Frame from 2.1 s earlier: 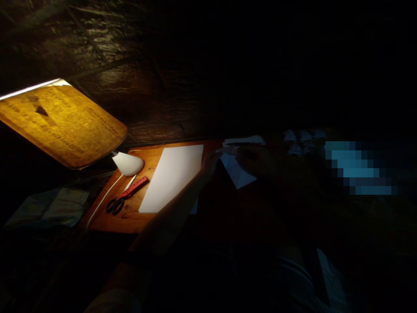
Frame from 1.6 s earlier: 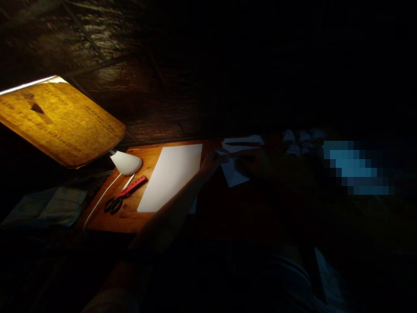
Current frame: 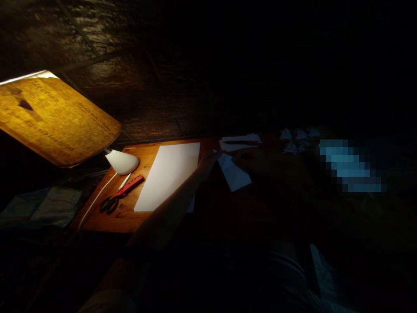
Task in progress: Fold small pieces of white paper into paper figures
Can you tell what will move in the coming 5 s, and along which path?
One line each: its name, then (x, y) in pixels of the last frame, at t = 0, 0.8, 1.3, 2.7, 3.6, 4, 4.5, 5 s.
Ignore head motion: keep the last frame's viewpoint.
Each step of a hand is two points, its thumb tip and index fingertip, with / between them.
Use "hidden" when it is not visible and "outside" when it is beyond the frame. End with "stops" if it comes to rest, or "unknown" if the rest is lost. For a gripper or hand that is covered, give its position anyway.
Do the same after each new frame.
partly folded white paper: (233, 171) (232, 174) (234, 174) (232, 163) (236, 171) (236, 171) (234, 172) (233, 182)
left hand: (224, 148)/(219, 161) (228, 151)/(222, 159) (220, 145)/(223, 154) (229, 158)/(224, 150) (228, 160)/(225, 158) (231, 157)/(225, 163) (230, 155)/(224, 162) (236, 163)/(223, 171)
right hand: (230, 159)/(236, 165) (228, 163)/(237, 168) (230, 160)/(235, 165) (231, 151)/(238, 161) (229, 155)/(236, 165) (229, 158)/(234, 165) stops

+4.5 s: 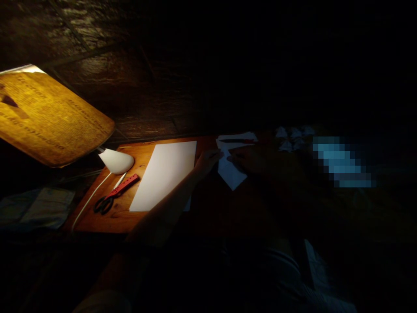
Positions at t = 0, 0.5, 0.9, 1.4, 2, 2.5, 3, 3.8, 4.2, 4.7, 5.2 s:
partly folded white paper: (231, 170) (229, 180) (231, 184) (232, 175) (232, 160) (226, 157) (223, 152) (225, 142) (228, 155) stops
left hand: (226, 153)/(220, 160) (232, 161)/(219, 169) (232, 168)/(220, 172) (232, 166)/(219, 170) (226, 153)/(220, 160) (229, 159)/(220, 146) (216, 151)/(214, 146) (219, 151)/(210, 150) (226, 154)/(223, 150) (225, 153)/(223, 157) (224, 155)/(223, 156)
right hand: (225, 158)/(229, 164) (225, 156)/(230, 161) (224, 161)/(231, 165) (233, 149)/(241, 154) (227, 152)/(237, 158) (223, 159)/(233, 163) (228, 156)/(232, 156) (231, 149)/(235, 148) (229, 157)/(232, 156) (230, 154)/(229, 151) (232, 155)/(228, 150)

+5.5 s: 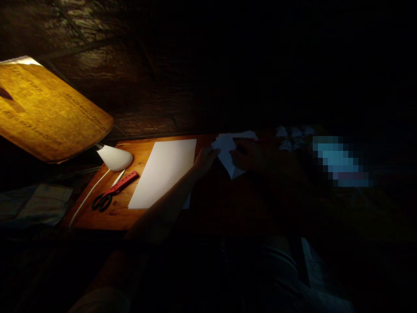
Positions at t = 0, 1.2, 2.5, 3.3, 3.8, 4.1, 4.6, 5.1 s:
partly folded white paper: (227, 155) (225, 158) (227, 162) (219, 167) (222, 164) (222, 162) (221, 163) (223, 160)
left hand: (221, 150)/(221, 152) (215, 143)/(218, 149) (219, 148)/(219, 149) (226, 147)/(219, 157) (224, 149)/(217, 151) (225, 150)/(219, 155) (226, 152)/(222, 158) (222, 149)/(219, 149)
right hand: (230, 153)/(230, 147) (230, 150)/(226, 147) (229, 149)/(228, 153) (224, 161)/(229, 159) (227, 156)/(231, 155) (226, 157)/(230, 154) (224, 158)/(230, 158) (225, 153)/(232, 157)

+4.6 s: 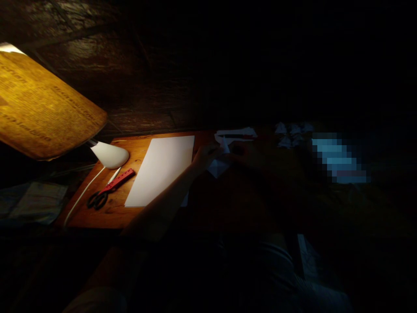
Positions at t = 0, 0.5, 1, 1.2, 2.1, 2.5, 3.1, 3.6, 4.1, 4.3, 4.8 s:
partly folded white paper: (220, 160) (222, 157) (227, 159) (228, 159) (226, 157) (226, 156) (226, 154) (226, 155) (227, 159) (230, 167) (230, 169)
left hand: (224, 148)/(221, 155) (221, 145)/(218, 146) (222, 149)/(219, 147) (224, 150)/(219, 146) (223, 150)/(218, 153) (222, 150)/(217, 155) (220, 148)/(216, 151) (220, 148)/(216, 151) (224, 153)/(219, 158) (227, 159)/(220, 164) (227, 159)/(221, 164)
right hand: (222, 155)/(229, 155) (224, 150)/(231, 154) (226, 150)/(233, 154) (225, 148)/(234, 154) (228, 146)/(231, 155) (229, 148)/(226, 150) (229, 147)/(227, 149) (228, 147)/(228, 149) (226, 150)/(230, 152) (224, 150)/(233, 154) (224, 147)/(238, 154)

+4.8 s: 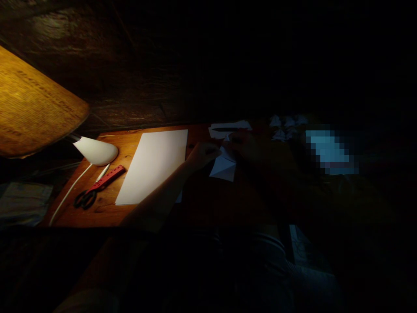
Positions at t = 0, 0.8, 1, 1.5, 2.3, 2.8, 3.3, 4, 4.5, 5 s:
partly folded white paper: (224, 163) (223, 163) (222, 164) (221, 166) (219, 153) (219, 150) (217, 148) (217, 146) (221, 150) (219, 154)
left hand: (221, 153)/(215, 159) (223, 154)/(214, 160) (223, 155)/(213, 160) (223, 157)/(212, 161) (218, 146)/(213, 151) (216, 144)/(212, 149) (214, 141)/(210, 146) (214, 140)/(209, 146) (218, 143)/(215, 145) (217, 143)/(212, 147)
right hand: (218, 141)/(233, 147) (219, 141)/(232, 147) (221, 140)/(232, 147) (225, 140)/(230, 146) (218, 140)/(228, 149) (218, 140)/(228, 148) (220, 141)/(227, 148) (220, 141)/(228, 147) (218, 145)/(230, 149) (215, 149)/(224, 151)

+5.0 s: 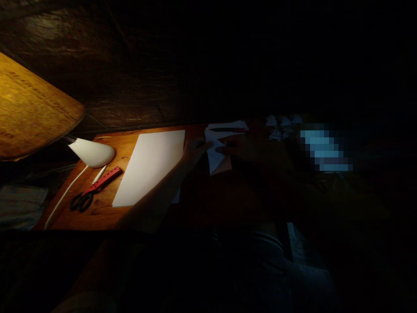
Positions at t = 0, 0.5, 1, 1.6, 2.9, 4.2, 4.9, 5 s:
left hand: (214, 143)/(209, 147) (213, 142)/(209, 144) (213, 143)/(207, 145) (209, 138)/(201, 146) (214, 147)/(208, 144) (214, 145)/(208, 140) (215, 148)/(210, 144) (215, 149)/(210, 145)

